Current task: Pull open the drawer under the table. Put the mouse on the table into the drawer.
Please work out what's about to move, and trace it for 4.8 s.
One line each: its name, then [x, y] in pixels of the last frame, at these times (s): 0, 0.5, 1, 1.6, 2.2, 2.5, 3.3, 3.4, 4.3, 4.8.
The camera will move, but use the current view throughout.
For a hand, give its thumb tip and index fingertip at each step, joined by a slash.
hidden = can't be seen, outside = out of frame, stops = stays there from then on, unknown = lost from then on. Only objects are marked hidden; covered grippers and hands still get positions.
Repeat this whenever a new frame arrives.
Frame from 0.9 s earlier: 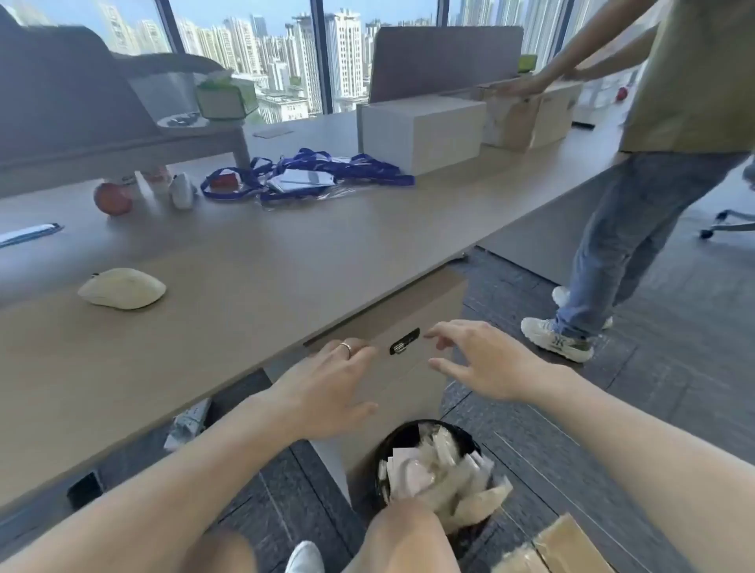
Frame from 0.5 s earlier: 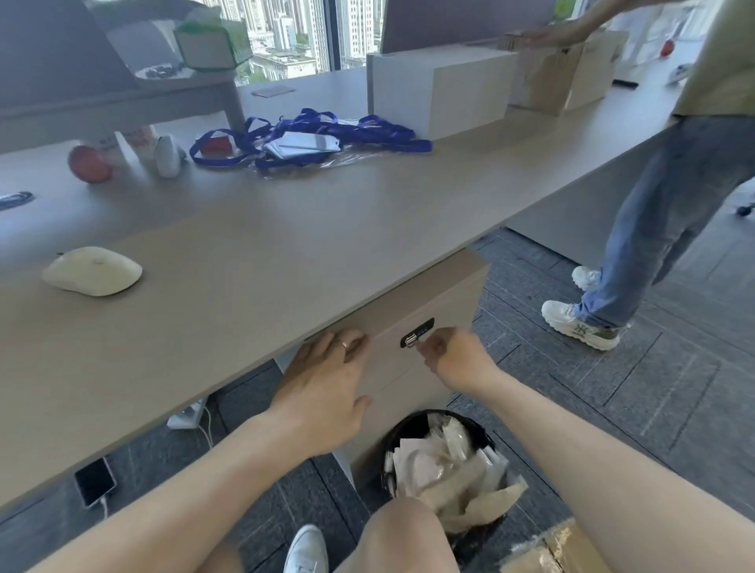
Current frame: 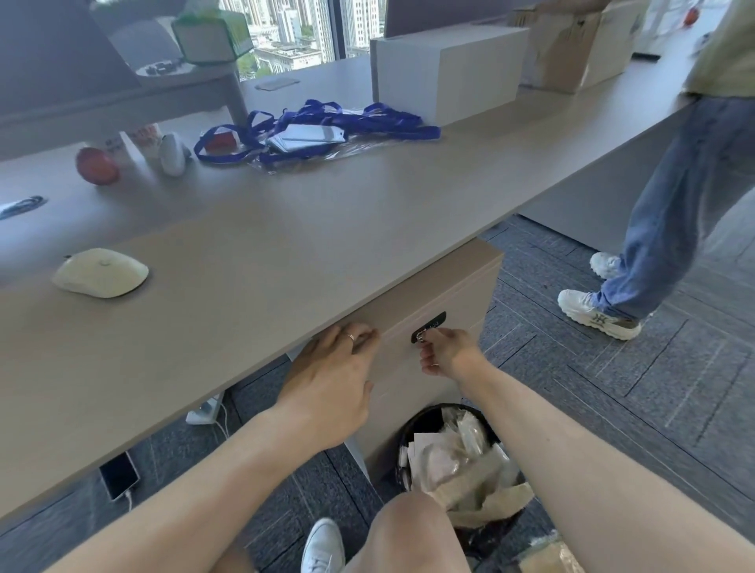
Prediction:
wooden drawer with black lock: [418, 343] [465, 391] [515, 442] [528, 454] [504, 452] stops
white computer mouse: [101, 273] [101, 273] [101, 273] [101, 273] [101, 273] [101, 273] [63, 276] [70, 276] [376, 239] [507, 312]
left hand: [372, 373]/[380, 324] [360, 363]/[380, 330] [398, 401]/[382, 329] [401, 404]/[383, 328] [250, 335]/[244, 258] [9, 367]/[5, 297] outside outside [215, 370]/[219, 302] [405, 404]/[405, 338]
right hand: [426, 337]/[421, 344] [480, 387]/[469, 396] [535, 436]/[521, 450] [549, 447]/[534, 460] [490, 336]/[514, 342] [264, 304]/[282, 289] [37, 299]/[35, 254] [53, 299]/[42, 258] [377, 265]/[360, 229] [500, 331]/[495, 279]

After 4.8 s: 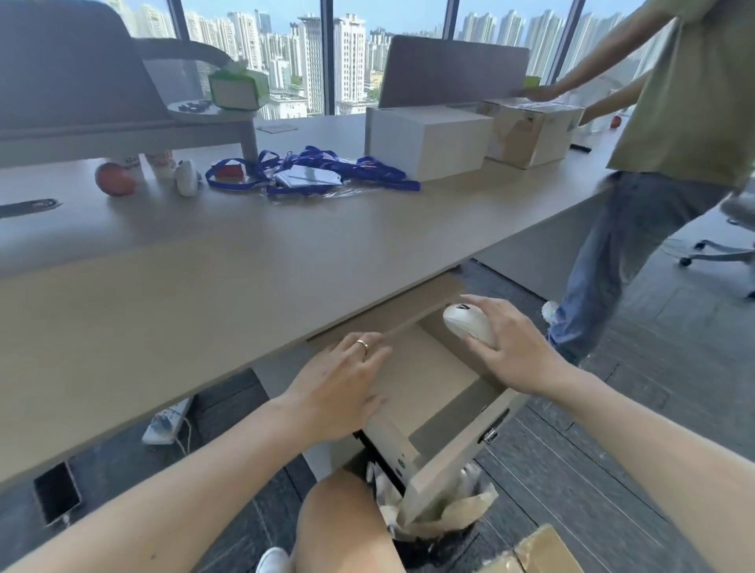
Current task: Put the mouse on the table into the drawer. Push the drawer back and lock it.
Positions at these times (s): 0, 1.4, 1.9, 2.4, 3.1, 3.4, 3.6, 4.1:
wooden drawer with black lock: [466, 447] [466, 447] [466, 447] [465, 434] [416, 372] [402, 359] [396, 356] [392, 356]
white computer mouse: [471, 325] [414, 371] [429, 382] [429, 382] [429, 382] hidden hidden hidden
left hand: [389, 393]/[392, 341] [395, 410]/[373, 325] [402, 408]/[369, 331] [419, 424]/[358, 344] [379, 391]/[360, 348] [340, 383]/[352, 357] [323, 386]/[351, 355] [320, 383]/[351, 352]
right hand: [465, 340]/[462, 301] [411, 388]/[403, 355] [486, 390]/[491, 342] [476, 402]/[485, 387] [425, 353]/[432, 340] [412, 354]/[429, 332] [405, 349]/[420, 327] [403, 348]/[410, 323]

